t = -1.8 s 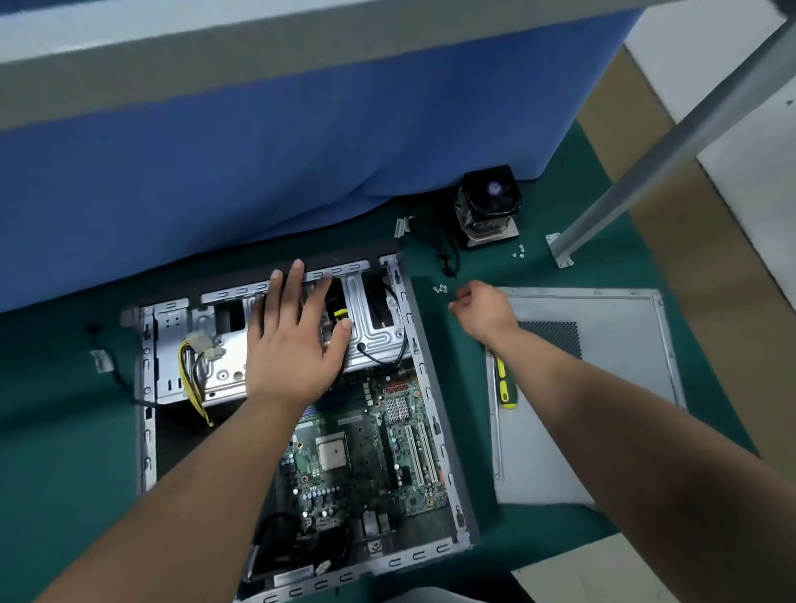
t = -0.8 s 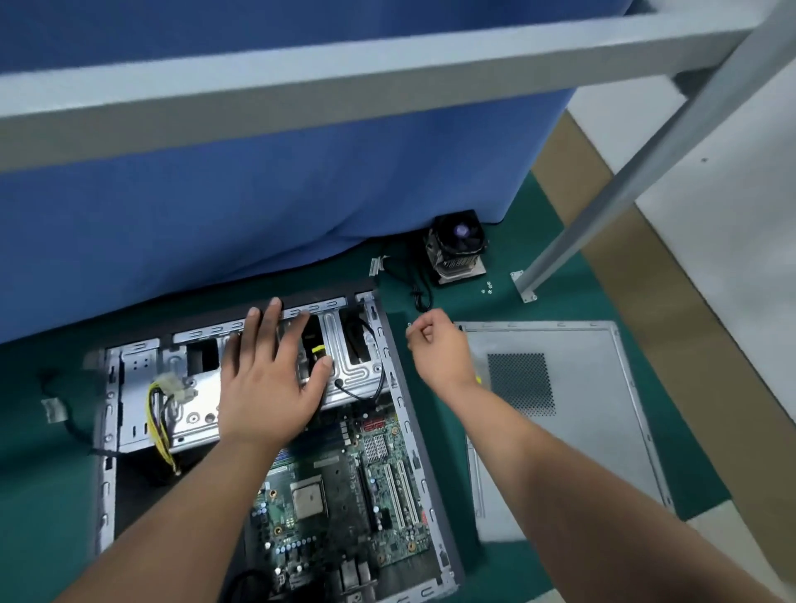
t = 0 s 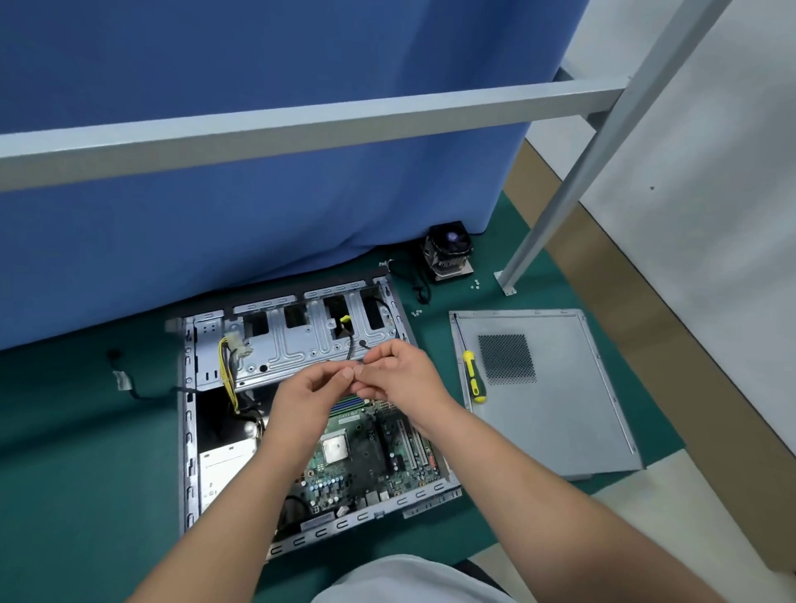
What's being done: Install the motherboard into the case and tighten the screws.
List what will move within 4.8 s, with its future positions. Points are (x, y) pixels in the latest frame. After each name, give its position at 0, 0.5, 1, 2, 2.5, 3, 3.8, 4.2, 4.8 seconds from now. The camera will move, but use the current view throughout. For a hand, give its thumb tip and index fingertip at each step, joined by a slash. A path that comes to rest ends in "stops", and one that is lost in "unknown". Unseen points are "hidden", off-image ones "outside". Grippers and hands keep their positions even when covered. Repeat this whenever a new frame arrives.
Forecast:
yellow and green screwdriver: (470, 359) (470, 359) (470, 357) (372, 397) (347, 396) (341, 398) (330, 397) (329, 383) (269, 400)
small silver screw: (356, 366) (366, 371) (340, 377) (287, 389) (263, 411) (263, 412) (253, 409) (250, 401) (255, 437)
left hand: (351, 375)/(358, 366) (356, 376)/(361, 373) (352, 383)/(358, 376) (286, 397)/(300, 385) (262, 416)/(271, 401) (261, 419)/(273, 403) (255, 414)/(262, 404) (218, 424)/(233, 413) (224, 440)/(230, 424)
right hand: (356, 373)/(366, 364) (394, 353)/(392, 346) (472, 385)/(482, 366) (407, 402)/(391, 387) (389, 389)/(393, 365) (382, 389)/(387, 369) (372, 390)/(379, 368) (371, 371)/(377, 349) (290, 384)/(282, 360)

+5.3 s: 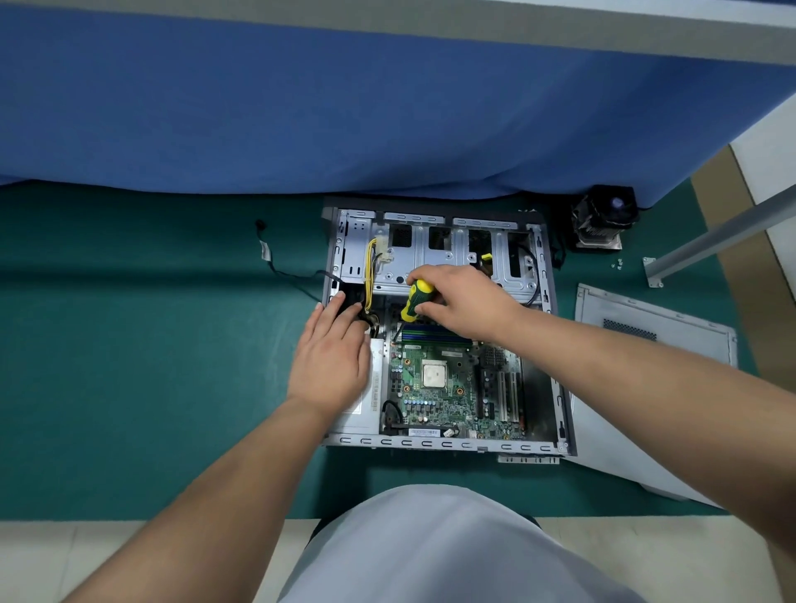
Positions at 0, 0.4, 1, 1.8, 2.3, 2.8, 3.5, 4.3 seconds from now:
yellow and green screwdriver: (409, 313) (405, 315) (401, 318) (404, 326) stops
left hand: (362, 335)/(364, 328) (361, 334)/(362, 327) (362, 333)/(362, 327) (374, 365)/(372, 330) (372, 375)/(370, 338) stops
right hand: (416, 307)/(409, 280) (411, 310)/(400, 284) (406, 321)/(382, 301) (421, 320)/(395, 315) (390, 310)/(404, 301) (394, 322)/(400, 291) (380, 322)/(397, 297) (406, 323)/(390, 307)

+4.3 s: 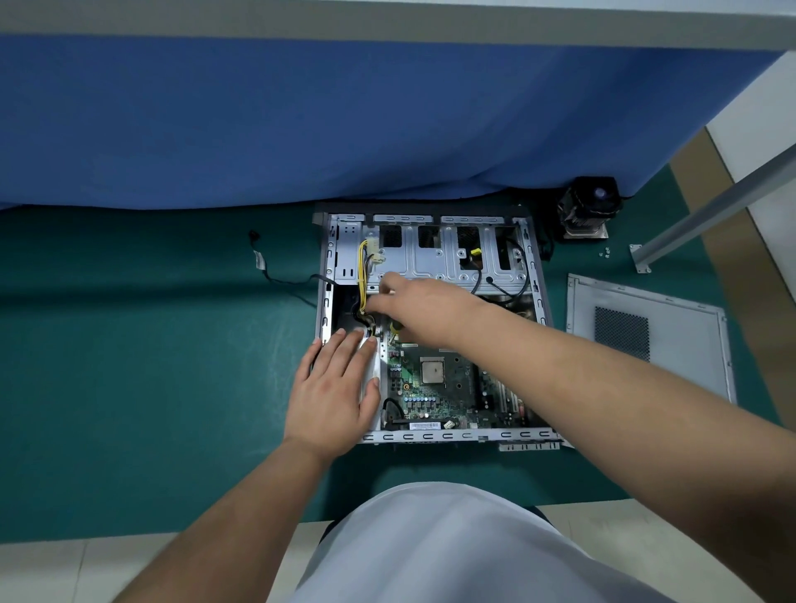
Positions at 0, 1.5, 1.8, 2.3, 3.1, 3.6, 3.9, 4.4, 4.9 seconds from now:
yellow and green screwdriver: (396, 326) (394, 321) (400, 326) (392, 324) (447, 307) (587, 297) (595, 272) (553, 258) (548, 258)
left hand: (369, 376)/(365, 341) (369, 376)/(366, 340) (370, 376)/(366, 340) (370, 376)/(366, 340) (408, 337)/(410, 333) (592, 266)/(592, 255) (497, 268)/(493, 234) stops
right hand: (402, 322)/(386, 307) (396, 323)/(389, 296) (388, 314)/(406, 292) (391, 321)/(391, 293) (464, 290)/(479, 290) (565, 319)/(567, 317) (578, 287)/(578, 288) (546, 265)/(545, 267) (546, 264)/(544, 266)

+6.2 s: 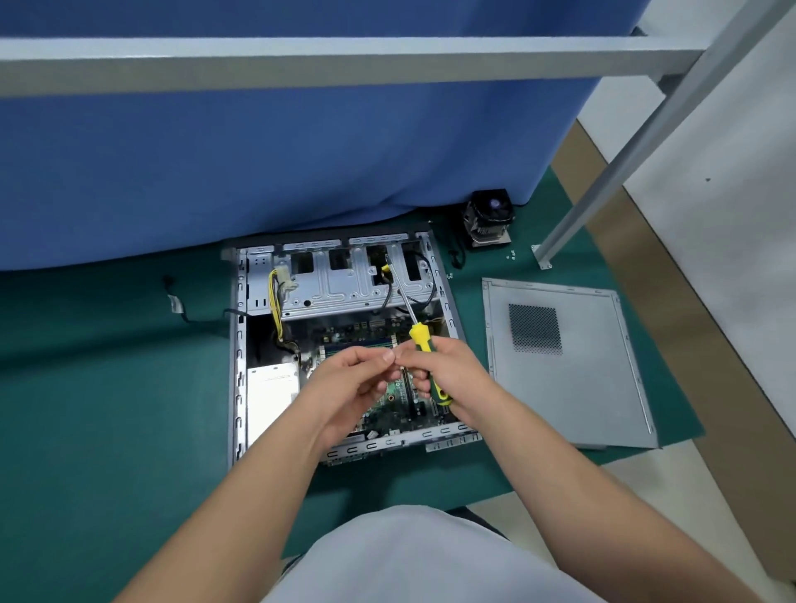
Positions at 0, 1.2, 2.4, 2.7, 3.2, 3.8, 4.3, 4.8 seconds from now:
yellow and green screwdriver: (420, 334) (407, 312) (409, 315) (430, 307) (423, 320) (416, 317) (410, 323) (405, 327)
small silver screw: (394, 357) (325, 326) (328, 321) (374, 323) (399, 339) (398, 340) hidden hidden
left hand: (393, 359)/(392, 358) (323, 328)/(327, 318) (317, 333)/(340, 328) (303, 342)/(314, 331) (314, 358)/(310, 348) (310, 362)/(308, 356) stops
right hand: (392, 356)/(397, 360) (448, 310)/(448, 297) (449, 305)/(449, 311) (463, 293)/(468, 294) (432, 306)/(439, 295) (423, 304)/(430, 291) (412, 315)/(424, 302) (416, 321)/(405, 307)

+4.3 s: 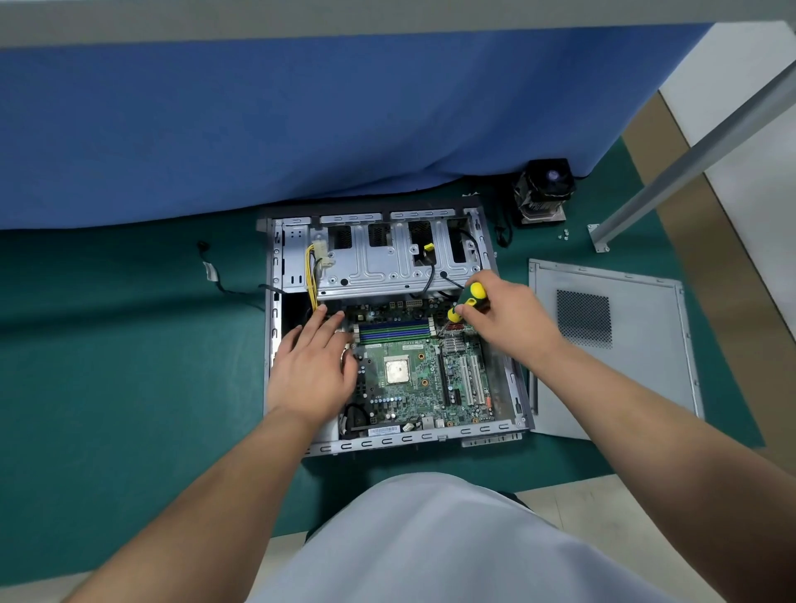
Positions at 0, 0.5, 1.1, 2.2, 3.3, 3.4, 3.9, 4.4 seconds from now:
right hand: (458, 306)/(471, 292) (461, 314)/(450, 297) (444, 309)/(456, 286) (445, 302)/(463, 295) (474, 308)/(481, 298) (473, 307)/(482, 298) (464, 314)/(470, 301) (447, 306)/(465, 299)

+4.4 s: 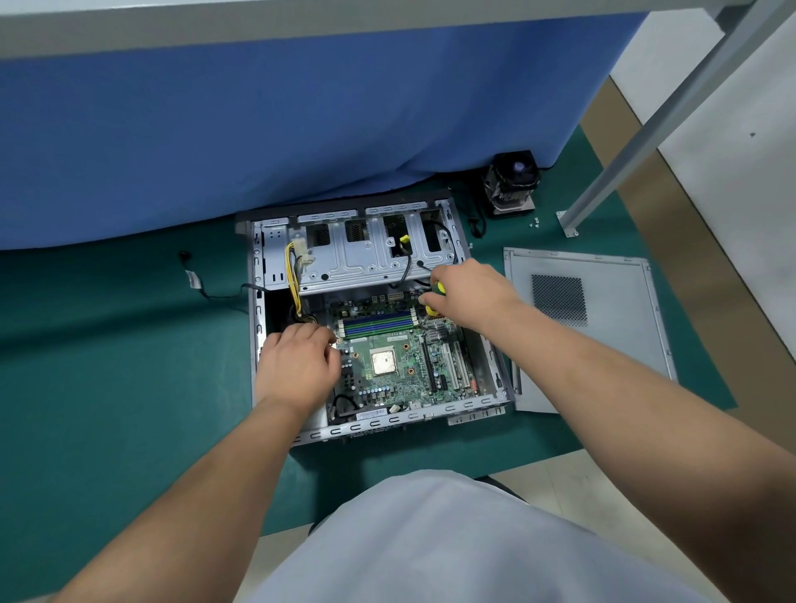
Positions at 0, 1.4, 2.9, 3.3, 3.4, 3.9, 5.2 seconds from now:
yellow and green screwdriver: (433, 310) (426, 304) (432, 305) (431, 303) (431, 304) (436, 294) (495, 232)
left hand: (328, 346)/(326, 343) (329, 346)/(326, 346) (371, 392)/(407, 360) (372, 392)/(408, 361) (372, 393)/(408, 362) (390, 389)/(410, 358) (412, 243)/(408, 216)
right hand: (424, 291)/(441, 285) (435, 295)/(429, 285) (414, 288)/(447, 285) (435, 294)/(431, 285) (433, 292)/(432, 283) (439, 280)/(441, 271) (483, 241)/(487, 252)

